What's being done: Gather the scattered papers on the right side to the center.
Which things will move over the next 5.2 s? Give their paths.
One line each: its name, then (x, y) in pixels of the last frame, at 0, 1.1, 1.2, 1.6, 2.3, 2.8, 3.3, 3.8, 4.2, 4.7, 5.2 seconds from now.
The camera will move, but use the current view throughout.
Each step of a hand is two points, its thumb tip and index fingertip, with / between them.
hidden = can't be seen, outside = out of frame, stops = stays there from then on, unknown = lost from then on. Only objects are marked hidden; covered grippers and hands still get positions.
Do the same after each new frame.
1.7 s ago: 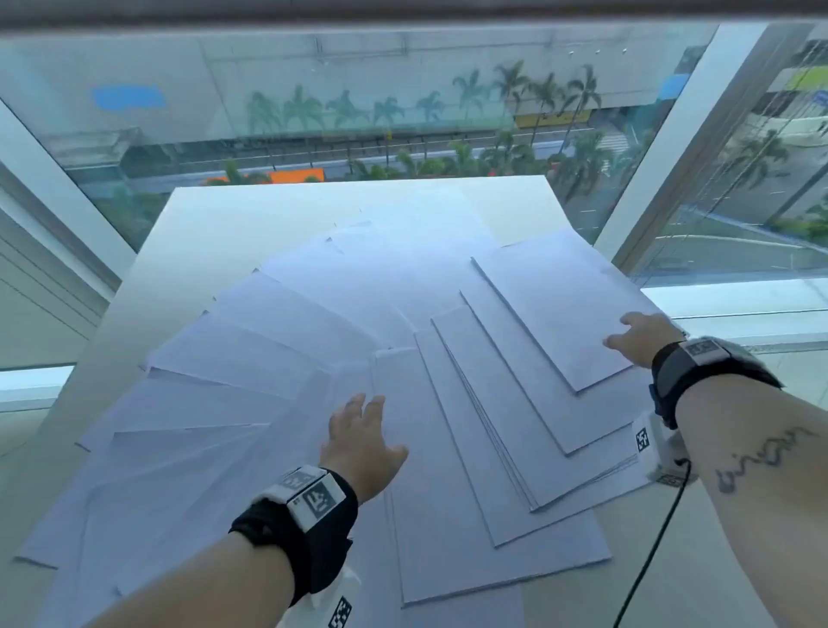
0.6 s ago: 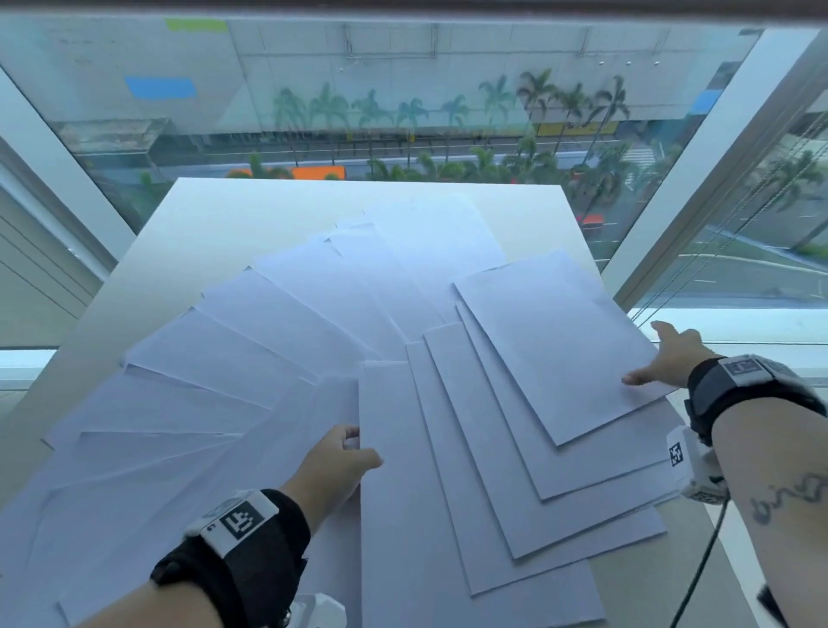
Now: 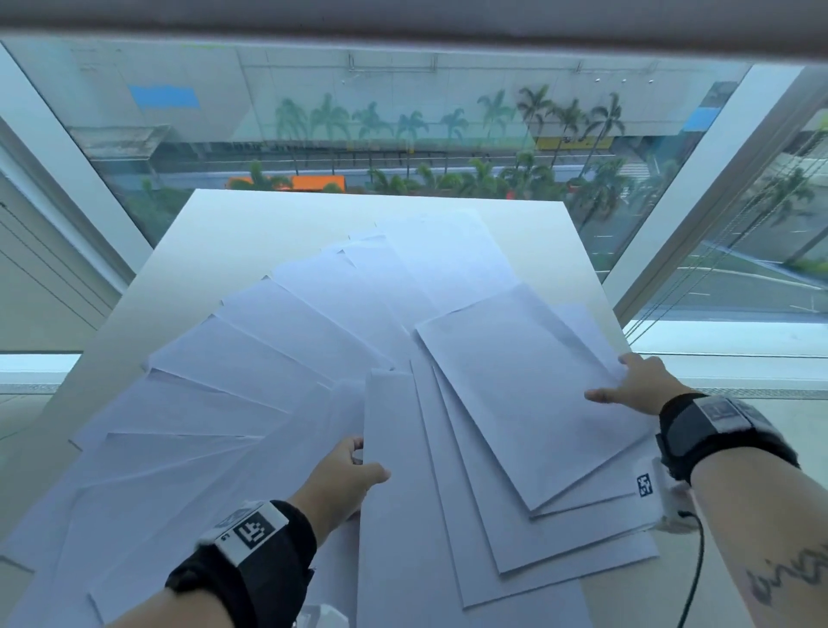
stack of white paper sheets: (492, 427) (442, 450) (440, 452) (447, 469) (419, 500) (369, 507) (361, 508) (352, 506) (322, 498) (287, 479) (232, 474)
left hand: (385, 474)/(382, 450) (382, 499)/(382, 451) (378, 506)/(378, 459) (362, 500)/(357, 462) (265, 526)/(253, 458) (269, 530)/(273, 477) (274, 536)/(269, 501) (227, 616)/(171, 513) (196, 591)/(165, 474) (184, 537)/(124, 486) (135, 490)/(101, 429)
right hand: (583, 396)/(623, 362) (520, 427)/(538, 432) (518, 439)/(537, 446) (565, 487)/(571, 498) (529, 527)/(585, 520) (470, 570)/(508, 575) (470, 586)/(479, 576) (501, 489)/(525, 438) (433, 526)/(450, 468) (418, 500)/(436, 443) (341, 523)/(347, 482)

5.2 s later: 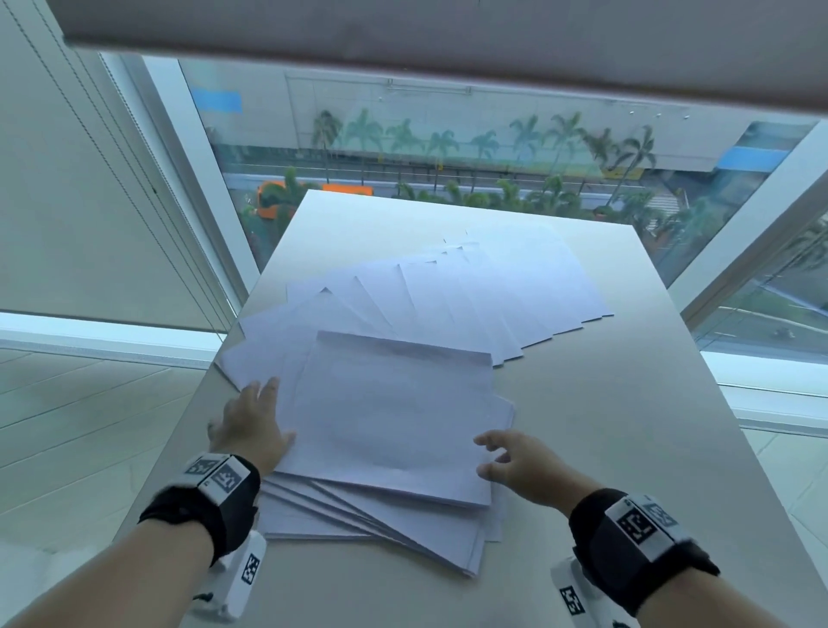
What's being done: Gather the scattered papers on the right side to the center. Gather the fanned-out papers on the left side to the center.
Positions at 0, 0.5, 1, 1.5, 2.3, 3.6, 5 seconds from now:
stack of white paper sheets: (391, 417) (390, 414) (362, 397) (361, 397) (377, 382) (383, 367) (396, 362)
left hand: (299, 426)/(270, 375) (330, 533)/(323, 424) (251, 399)/(238, 356) (273, 381)/(241, 383) (310, 381)/(288, 367) (296, 356)/(292, 358) (342, 347)/(312, 347)
right hand: (476, 466)/(471, 438) (447, 405)/(453, 359) (419, 383)/(441, 343) (410, 368)/(425, 353) (439, 341)/(444, 327) (546, 331)/(563, 324) (513, 293)/(522, 305)

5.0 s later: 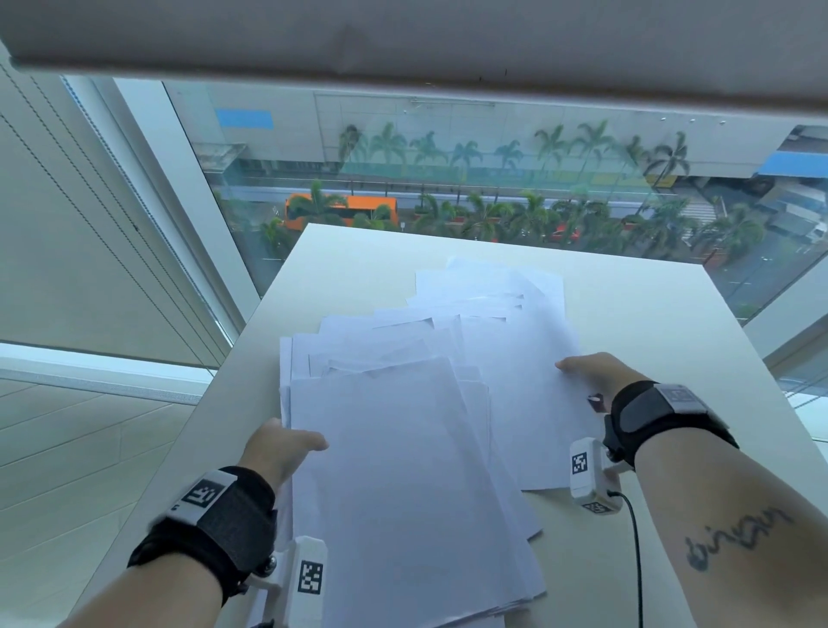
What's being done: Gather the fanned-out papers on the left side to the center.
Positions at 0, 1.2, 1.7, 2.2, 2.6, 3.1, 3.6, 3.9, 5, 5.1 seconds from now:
stack of white paper sheets: (401, 460) (418, 446) (412, 446) (352, 457) (339, 471) (332, 506) (339, 519) (338, 522) (343, 542) (343, 544)
left hand: (329, 445)/(295, 435) (335, 432)/(319, 426) (310, 460)/(310, 438) (238, 468)/(237, 452) (235, 486)/(232, 469) (237, 531)/(237, 501) (233, 540)/(239, 508) (240, 521)/(235, 499) (262, 525)/(245, 469) (248, 524)/(231, 478)
right hand: (556, 366)/(567, 378) (533, 367)/(551, 372) (536, 374)/(549, 372) (484, 367)/(501, 369) (455, 376)/(474, 371) (415, 432)/(437, 424) (477, 467)/(461, 455) (476, 468)/(463, 459) (434, 504)/(446, 450) (446, 502)/(455, 467)

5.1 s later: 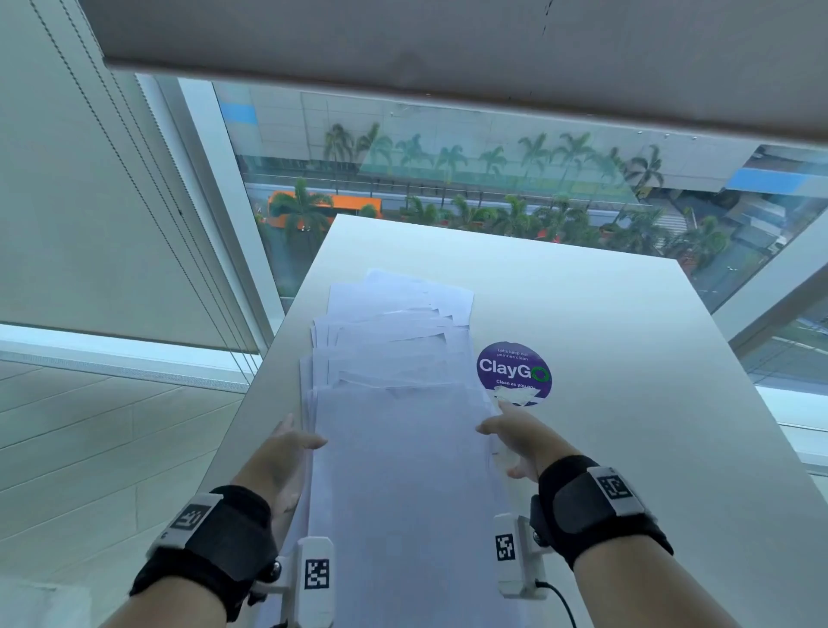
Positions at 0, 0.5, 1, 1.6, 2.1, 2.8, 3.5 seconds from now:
left hand: (325, 447)/(301, 417) (325, 465)/(300, 441) (319, 465)/(305, 441) (343, 451)/(338, 433) (360, 440)/(355, 426) (352, 440)/(352, 431) (334, 431)/(337, 419)
right hand: (480, 433)/(483, 412) (477, 456)/(478, 422) (479, 443)/(495, 418) (480, 435)/(478, 417) (478, 442)/(478, 413) (490, 460)/(477, 444) (476, 439)/(477, 430)

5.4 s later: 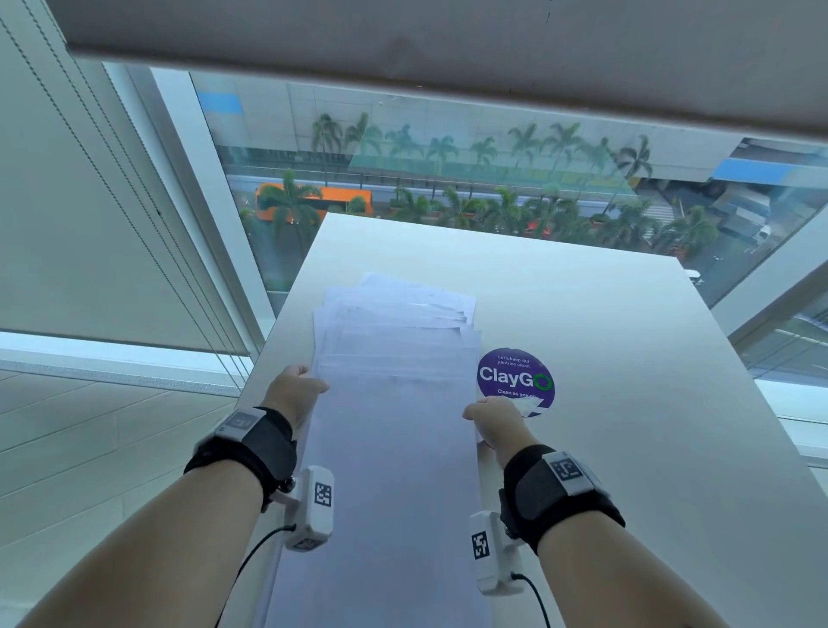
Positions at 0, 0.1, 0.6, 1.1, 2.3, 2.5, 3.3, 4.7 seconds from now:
stack of white paper sheets: (391, 460) (390, 459) (384, 460) (377, 515) (375, 544) (381, 538) (382, 539) (395, 519)
left hand: (324, 383)/(305, 368) (325, 378)/(305, 369) (329, 385)/(317, 380) (319, 484)/(309, 478) (318, 519)/(288, 462) (315, 518)/(294, 487) (326, 492)/(297, 471) (341, 432)/(332, 413)
right hand: (463, 413)/(469, 411) (463, 418)/(464, 421) (446, 417)/(444, 423) (440, 511)/(440, 505) (455, 523)/(454, 471) (460, 517)/(467, 506) (462, 498)/(466, 495) (458, 454)/(466, 439)

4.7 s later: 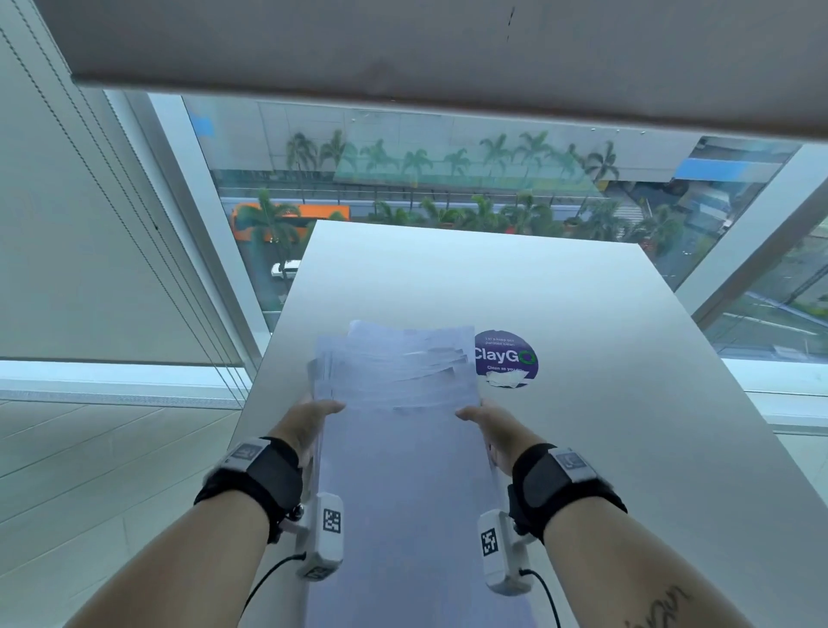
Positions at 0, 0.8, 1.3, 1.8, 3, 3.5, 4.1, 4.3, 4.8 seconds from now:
stack of white paper sheets: (404, 482) (392, 455) (398, 486) (402, 509) (398, 494) (400, 507) stops
left hand: (350, 407)/(339, 394) (321, 377)/(295, 359) (341, 474)/(326, 451) (341, 509)/(320, 488) (305, 496)/(309, 483) (306, 516)/(309, 511) (324, 485)/(319, 488) (344, 464)/(323, 449) (300, 490)/(316, 486)
right hand: (456, 419)/(461, 409) (455, 393)/(455, 378) (447, 456)/(473, 431) (453, 513)/(486, 458) (498, 489)/(491, 482) (513, 562)/(502, 554) (507, 497)/(491, 490) (481, 473)/(474, 464) (490, 480)/(487, 475)

